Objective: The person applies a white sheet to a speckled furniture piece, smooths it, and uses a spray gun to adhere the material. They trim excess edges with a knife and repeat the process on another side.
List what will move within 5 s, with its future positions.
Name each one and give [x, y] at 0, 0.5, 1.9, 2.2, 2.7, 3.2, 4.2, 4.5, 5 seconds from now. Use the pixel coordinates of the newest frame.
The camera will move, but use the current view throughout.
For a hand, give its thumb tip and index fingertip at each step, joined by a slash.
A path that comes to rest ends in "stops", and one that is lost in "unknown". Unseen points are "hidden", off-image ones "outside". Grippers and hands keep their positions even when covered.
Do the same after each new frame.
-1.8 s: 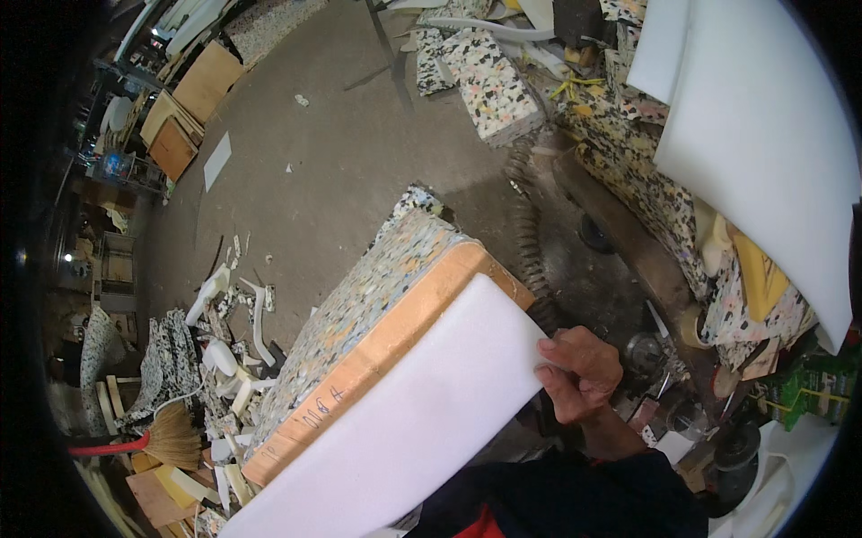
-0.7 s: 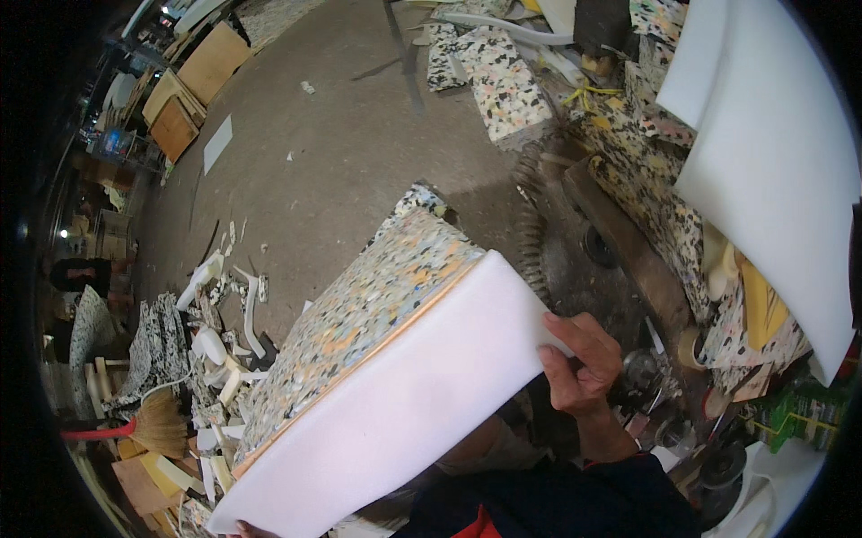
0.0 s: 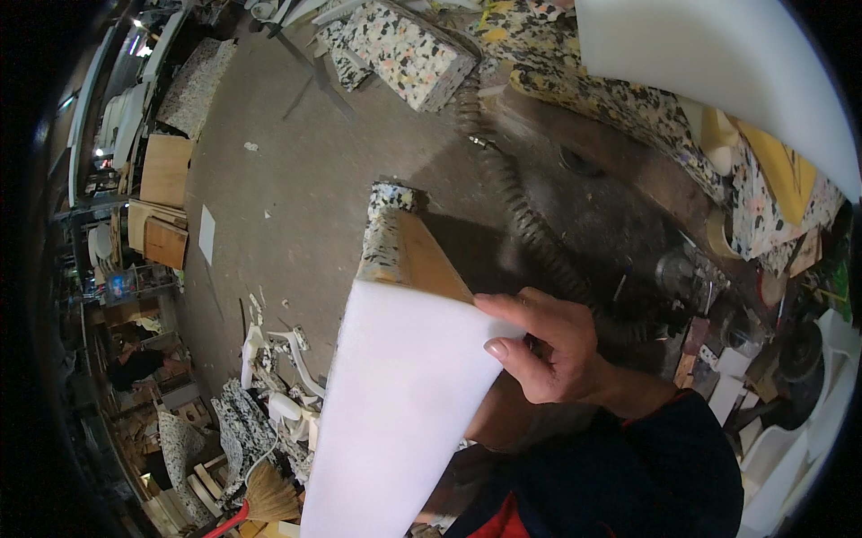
white foam sheet: [391, 424] [393, 424] [404, 438] [385, 465] [402, 462] [399, 462] [376, 484] [372, 490] [365, 497]
left hand: [297, 527]/[299, 532] [299, 535]/[300, 537] outside outside outside outside [347, 528]/[345, 520] stops
right hand: [485, 346]/[481, 298] [489, 333]/[487, 296] [436, 430]/[381, 346] [435, 428]/[378, 354] [420, 496]/[403, 467] [438, 491]/[379, 448] [445, 494]/[374, 464] [441, 498]/[372, 475] [432, 507]/[365, 488]

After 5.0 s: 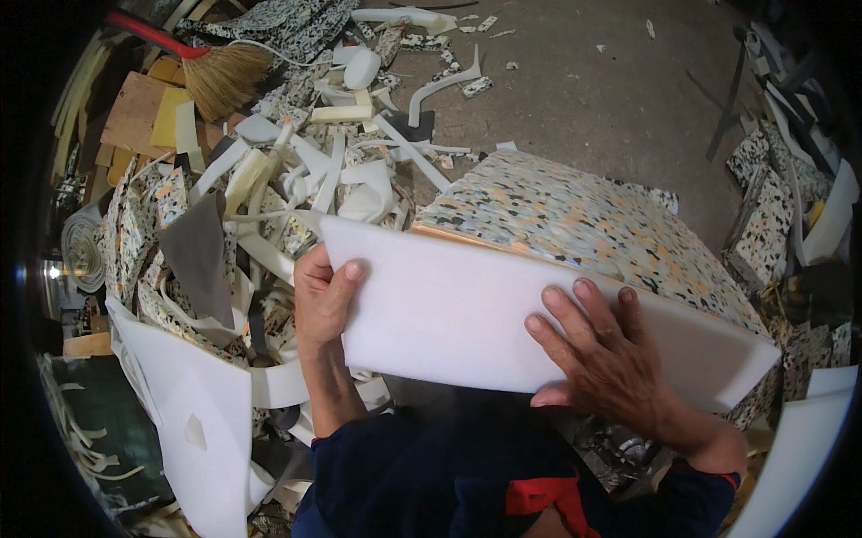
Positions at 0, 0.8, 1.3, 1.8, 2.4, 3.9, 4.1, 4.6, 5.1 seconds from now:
white foam sheet: [512, 320] [519, 312] [582, 311] [557, 303] [587, 314] [596, 302] [617, 314] [594, 307] [630, 323]
left hand: [357, 264]/[365, 247] [374, 239]/[389, 235] [371, 219]/[379, 205] [556, 372]/[581, 321] [460, 304]/[423, 236] [503, 310]/[485, 242] [530, 323]/[523, 250] [519, 315]/[483, 235] [528, 258]/[534, 185]
right hand: [536, 407]/[537, 320] [525, 388]/[533, 311] [376, 331]/[393, 237] [576, 313]/[630, 271] [498, 312]/[538, 257] [677, 483]/[722, 420] outside outside [510, 338]/[587, 252]

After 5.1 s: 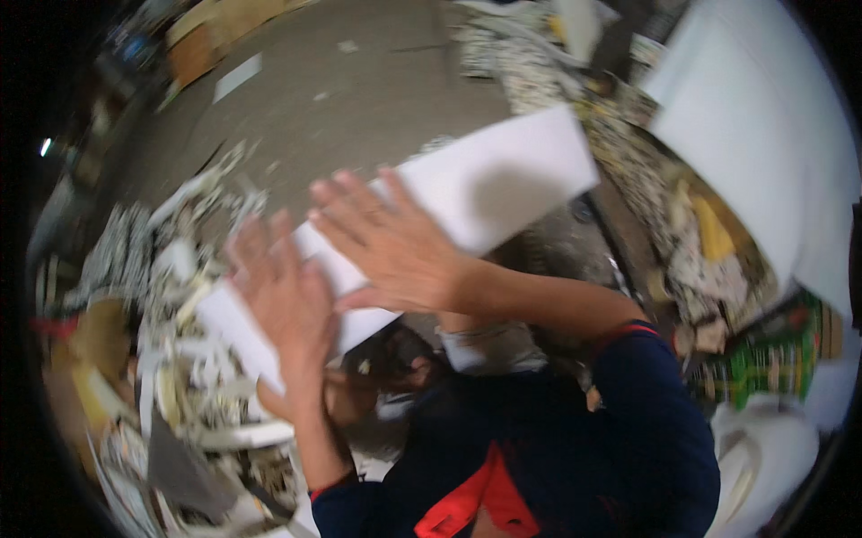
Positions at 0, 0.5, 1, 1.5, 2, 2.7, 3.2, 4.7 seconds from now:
white foam sheet: [411, 222] [411, 228] [403, 221] [375, 258] [402, 194] [354, 119] [336, 118] [414, 223]
left hand: [319, 258]/[275, 215] [307, 264]/[240, 234] [425, 304]/[380, 256] [264, 339]/[205, 329] [308, 238]/[260, 196] unknown
right hand: [341, 307]/[316, 213] [526, 120]/[551, 85] [440, 212]/[468, 145] [530, 156]/[548, 115] [521, 95]/[541, 64] [514, 69]/[505, 73] [588, 222]/[582, 218] [577, 456]/[579, 449]

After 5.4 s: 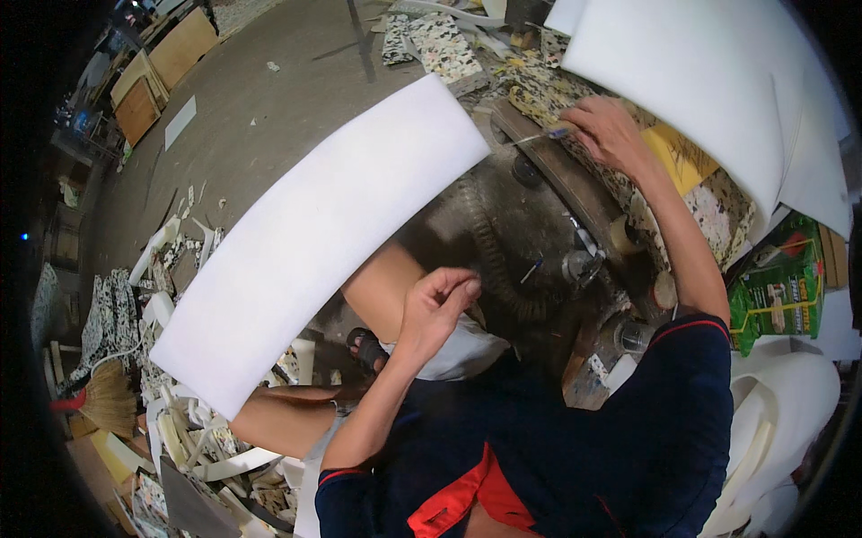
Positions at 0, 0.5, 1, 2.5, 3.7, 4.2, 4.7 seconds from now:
white foam sheet: [312, 235] [323, 226] [328, 227] [300, 254] [288, 244] [272, 254] [288, 235]
long knife with wooden handle: [550, 134] [514, 111] [512, 115] [456, 169] [317, 300] [303, 313] [238, 425]
left hand: [473, 285]/[474, 279] [481, 176]/[477, 172] [479, 165]/[481, 167] [451, 226]/[454, 217] [332, 298]/[335, 287] [272, 365]/[269, 346] [311, 363]/[309, 356]
right hand: [580, 131]/[566, 115] [538, 108]/[527, 93] [536, 112]/[522, 96] [494, 160]/[469, 139] [354, 287]/[321, 275] [337, 307]/[305, 293] [264, 414]/[238, 399]

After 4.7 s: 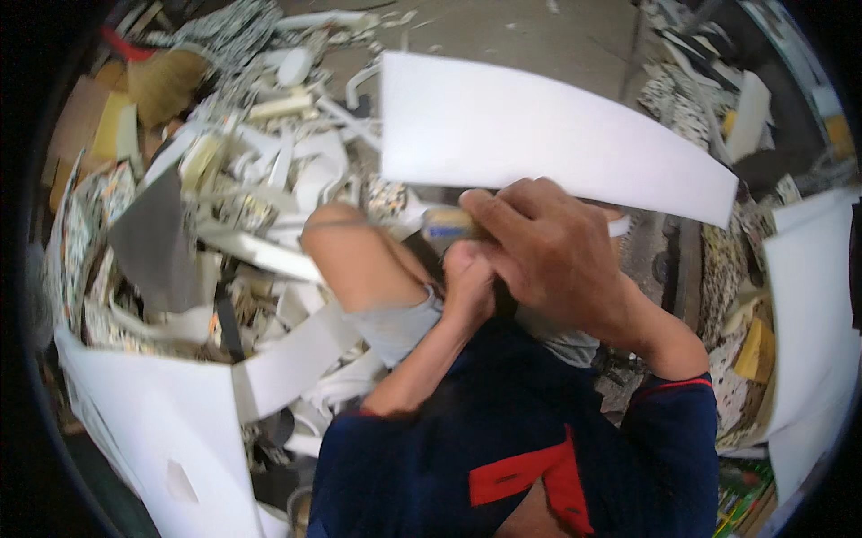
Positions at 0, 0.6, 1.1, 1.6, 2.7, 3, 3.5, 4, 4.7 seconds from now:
white foam sheet: [552, 132] [552, 132] [553, 145] [592, 106] [372, 103] [380, 98] [383, 107] [380, 101] [381, 112]
speckled foam-covered wooden furniture piece: hidden hidden hidden [524, 140] [561, 130] [555, 120] stops
long knife with wooden handle: [424, 225] [658, 117] [705, 124] [744, 169] [672, 210] [573, 201] [532, 183] [525, 178] [524, 177]
long thin white foam strip: [617, 226] [191, 132] [197, 177] stops
left hand: [488, 241]/[491, 235] [150, 219]/[153, 209] [448, 167]/[444, 162] [542, 76]/[513, 72] [375, 68]/[404, 79] [385, 66]/[420, 72] [385, 59]/[401, 73] [404, 43]/[394, 55] [391, 51]/[379, 54]
right hand: [481, 247]/[478, 206] [657, 163]/[652, 165] [701, 161]/[695, 172] [739, 175]/[724, 180] [643, 247]/[657, 223] [575, 250]/[565, 209] [557, 228]/[537, 171] [551, 220]/[527, 169] [551, 212]/[523, 169]

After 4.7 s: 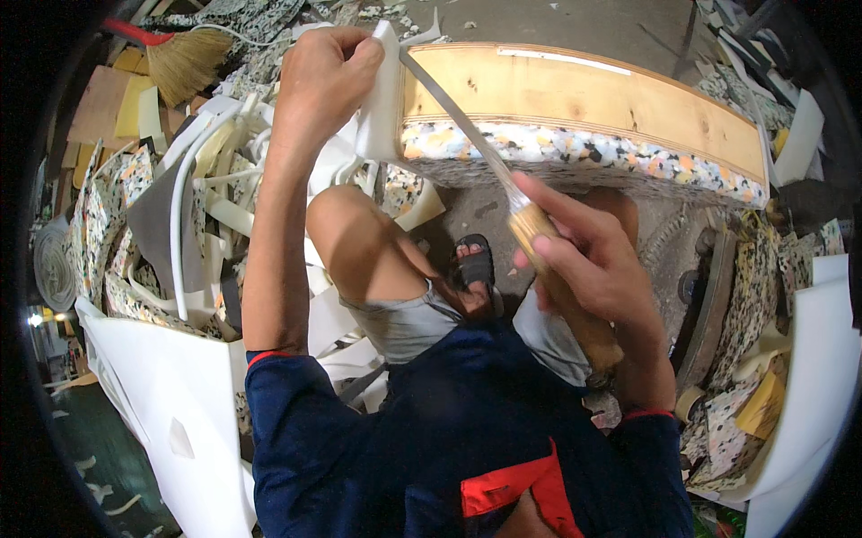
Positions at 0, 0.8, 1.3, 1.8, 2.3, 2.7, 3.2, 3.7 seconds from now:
white foam sheet: [381, 101] [383, 109] [383, 112] [386, 115] [389, 119] [391, 123] [391, 129] [396, 97]
long knife with wooden handle: [515, 195] [535, 195] [542, 181] [549, 162] [573, 170] [573, 176] [567, 179] [614, 243]
short white foam offcut: hidden hidden [370, 84] [364, 92] [366, 99] [368, 104] [366, 108] [205, 107]
left hand: [372, 43]/[367, 44] [380, 58]/[364, 61] [367, 126]/[361, 128] [362, 130]/[357, 132] [364, 131]/[360, 129] [364, 131]/[362, 129] [361, 133]/[358, 132] [204, 167]/[188, 161]
right hand: [540, 243]/[517, 183] [579, 241]/[545, 185] [606, 224]/[559, 178] [632, 205]/[578, 170] [636, 200]/[574, 168] [629, 205]/[574, 169] [634, 211]/[580, 177] [691, 309]/[661, 255]

